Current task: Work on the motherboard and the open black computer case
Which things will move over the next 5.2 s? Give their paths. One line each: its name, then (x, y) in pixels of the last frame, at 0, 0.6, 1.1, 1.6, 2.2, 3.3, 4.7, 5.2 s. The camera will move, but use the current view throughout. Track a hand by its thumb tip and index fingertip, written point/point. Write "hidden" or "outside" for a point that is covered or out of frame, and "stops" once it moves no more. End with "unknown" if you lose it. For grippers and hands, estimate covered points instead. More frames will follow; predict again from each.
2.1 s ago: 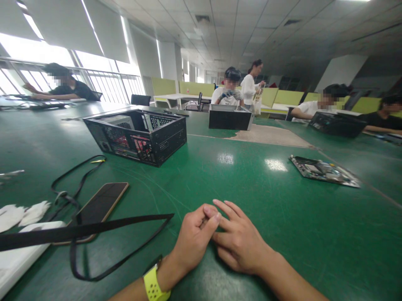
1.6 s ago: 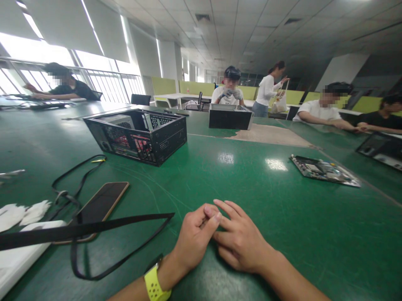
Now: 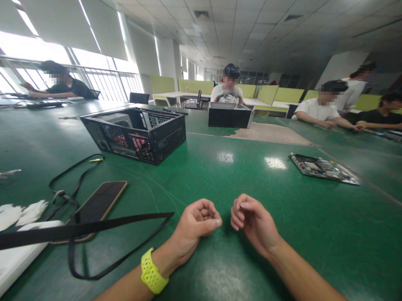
loose motherboard: (323, 168) (323, 168) (323, 168) (323, 168) (323, 168) (323, 168) (324, 167) (313, 167)
left hand: (223, 224)/(213, 213) (209, 209)/(211, 220) (207, 207)/(202, 224) (207, 208)/(200, 224) (208, 209)/(201, 225) (217, 221)/(221, 223) (212, 215)/(209, 222) (214, 216)/(205, 229)
right hand: (241, 205)/(241, 211) (243, 205)/(253, 220) (243, 207)/(254, 222) (242, 208)/(253, 223) (241, 210)/(253, 225) (224, 221)/(218, 225) (301, 174)/(303, 168) (302, 176)/(303, 174)

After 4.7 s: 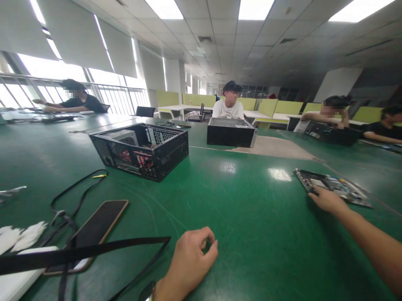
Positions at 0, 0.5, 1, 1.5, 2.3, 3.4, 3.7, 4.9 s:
loose motherboard: (332, 186) (320, 186) (291, 262) outside (259, 296) (272, 298) (263, 293) (266, 287)
left hand: (215, 243)/(212, 251) (217, 243)/(208, 259) (218, 242)/(220, 234) (222, 253)/(230, 235) (222, 253)/(226, 232) (221, 253)/(225, 233) (222, 255)/(224, 234) (213, 236)/(216, 230)
right hand: (308, 192)/(309, 186) (309, 195)/(310, 193) (252, 285)/(247, 280) (269, 226)/(264, 223) (250, 227)/(246, 229) (232, 272)/(226, 258) (258, 229)/(251, 225) (216, 300)/(213, 298)

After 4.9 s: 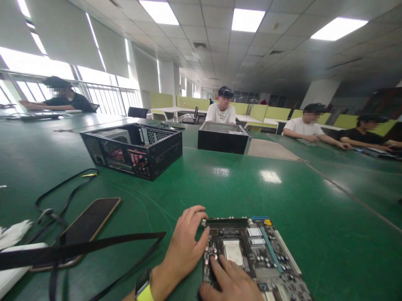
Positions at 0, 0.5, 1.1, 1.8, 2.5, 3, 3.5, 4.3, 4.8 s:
loose motherboard: (250, 261) (295, 185) (308, 177) (314, 177) stops
open black computer case: (134, 149) (134, 149) (134, 149) (146, 150) (239, 198) (243, 213) stops
left hand: (205, 227)/(208, 221) (205, 229)/(209, 221) (183, 157)/(172, 145) (181, 155)/(175, 158) (339, 250)/(313, 236) (226, 210)/(230, 200) (233, 205)/(231, 197) (235, 205)/(232, 197) (237, 207)/(231, 199)
right hand: (207, 289)/(205, 287) (287, 197)/(284, 194) (283, 180)/(287, 176) (280, 209)/(273, 201) unknown

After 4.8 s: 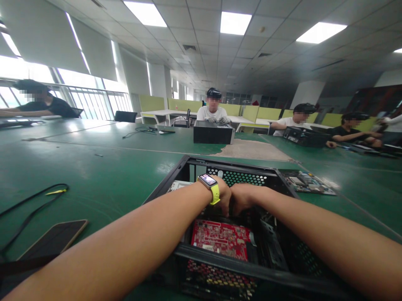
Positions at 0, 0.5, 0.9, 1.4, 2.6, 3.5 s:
right hand: (236, 218)/(230, 206) (239, 219)/(231, 208) (239, 219)/(232, 207) (239, 218)/(231, 207) (240, 219)/(232, 208) (244, 221)/(234, 210)

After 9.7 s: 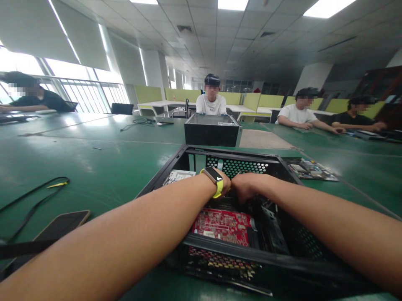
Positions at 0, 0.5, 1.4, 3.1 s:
right hand: (243, 207)/(242, 202) (244, 209)/(241, 203) (245, 208)/(242, 202) (249, 199)/(253, 196)

